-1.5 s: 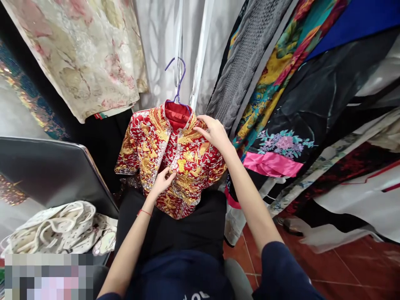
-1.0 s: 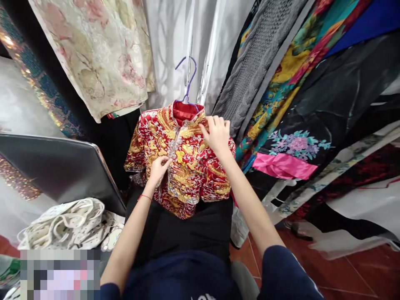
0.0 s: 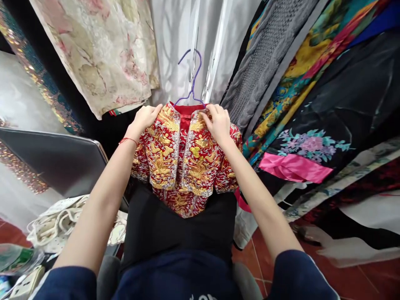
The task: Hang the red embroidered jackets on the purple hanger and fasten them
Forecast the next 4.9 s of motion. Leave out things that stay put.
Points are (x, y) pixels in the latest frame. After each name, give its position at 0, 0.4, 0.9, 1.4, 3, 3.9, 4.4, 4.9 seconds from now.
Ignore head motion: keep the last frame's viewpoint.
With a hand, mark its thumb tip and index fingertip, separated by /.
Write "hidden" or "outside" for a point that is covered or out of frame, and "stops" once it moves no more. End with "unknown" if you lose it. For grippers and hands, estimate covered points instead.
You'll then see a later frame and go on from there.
red and gold embroidered jacket: (184, 148) (186, 151) (187, 148) (190, 147) stops
left hand: (162, 107)/(158, 120) (161, 161)/(161, 159) unknown
right hand: (201, 113)/(203, 108) (183, 183)/(182, 184) (189, 189)/(188, 189) (180, 198)/(184, 199) (182, 211)/(186, 203) (179, 217)/(182, 208) unknown

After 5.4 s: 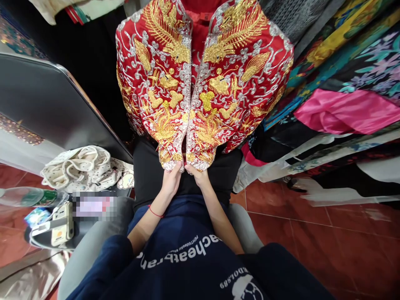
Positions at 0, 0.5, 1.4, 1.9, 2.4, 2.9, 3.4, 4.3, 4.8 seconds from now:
red and gold embroidered jacket: (199, 81) (200, 80) (200, 81) (198, 81) (198, 84) (199, 82) (195, 80) (189, 80) (189, 78)
left hand: (181, 161)/(176, 152) (181, 160)/(178, 152) (183, 161)/(179, 153) (186, 163)/(186, 160) (188, 165)/(187, 163) (182, 160)/(174, 168) (185, 137)/(184, 139) (185, 128)/(182, 130) (180, 122)/(179, 126)
right hand: (185, 166)/(186, 156) (184, 167)/(186, 160) (185, 160)/(188, 154) (188, 163)/(188, 175) (188, 157)/(189, 166) (187, 135)/(187, 144) (186, 130)/(187, 135) (189, 60)/(188, 71) (192, 45)/(190, 64)

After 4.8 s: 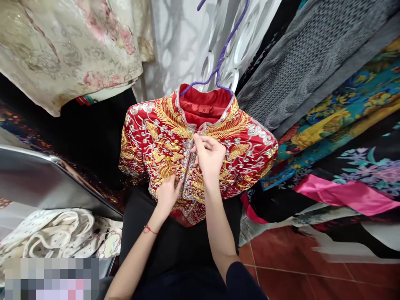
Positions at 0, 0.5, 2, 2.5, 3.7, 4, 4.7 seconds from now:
red and gold embroidered jacket: (191, 146) (194, 154) (196, 171) (195, 167) (198, 163) (194, 158) (197, 156)
left hand: (180, 180)/(178, 182) (143, 116)/(137, 107) (130, 137)/(132, 143) (129, 140)/(130, 141) (191, 155)/(183, 163) (188, 172)/(182, 182) (164, 197)/(164, 208)
right hand: (196, 133)/(193, 143) (239, 129)/(244, 116) (196, 148)/(198, 139) (200, 137)/(198, 143) (192, 157)/(191, 164) (185, 185)/(187, 193) unknown

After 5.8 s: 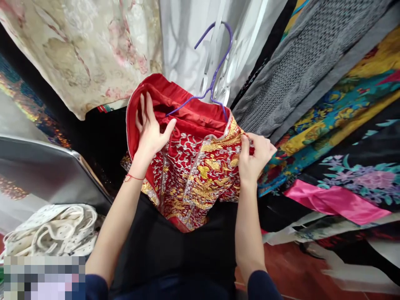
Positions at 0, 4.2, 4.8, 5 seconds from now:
red and gold embroidered jacket: (200, 154) (172, 157) (15, 89) outside
left hand: (177, 122)/(153, 97) (131, 151)/(136, 150) outside outside
right hand: (244, 136)/(241, 139) (197, 137)/(198, 114) (12, 119)/(12, 98) outside

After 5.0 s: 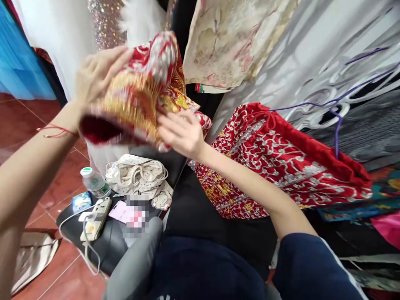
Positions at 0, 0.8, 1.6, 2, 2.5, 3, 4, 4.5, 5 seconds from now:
red and gold embroidered jacket: (144, 92) (169, 119) (184, 120) stops
left hand: (126, 88)/(132, 74) (154, 115)/(159, 110) (279, 107)/(268, 112) (283, 117)/(270, 126) (280, 123)/(270, 126) (277, 124)/(269, 126) (276, 123)/(271, 125) (274, 125)/(271, 124) (275, 130)/(274, 125)
right hand: (163, 133)/(155, 131) (181, 174)/(175, 175) (272, 148)/(267, 147) (267, 148)/(265, 147) (267, 171)/(258, 172) (249, 177)/(245, 177) (290, 122)/(279, 126) (289, 131)/(282, 122) (269, 143)/(266, 138)

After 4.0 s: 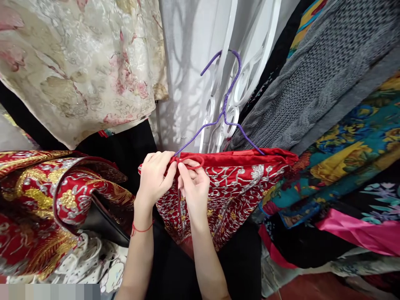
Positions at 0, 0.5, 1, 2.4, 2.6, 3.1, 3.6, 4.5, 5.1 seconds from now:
left hand: (174, 161)/(177, 161) (175, 163)/(177, 160) (180, 168)/(179, 162) (177, 157)/(174, 162) (177, 158)/(175, 164) (179, 161)/(178, 165) (177, 157)/(176, 164) (177, 156)/(176, 163) (180, 160)/(177, 161)
right hand: (179, 163)/(180, 163) (184, 173)/(179, 160) (177, 187)/(178, 179) (175, 175)/(174, 179) (175, 175)/(175, 186) (177, 199)/(177, 210) (176, 190)/(176, 189) (173, 186)/(171, 192) (179, 207)/(177, 216)

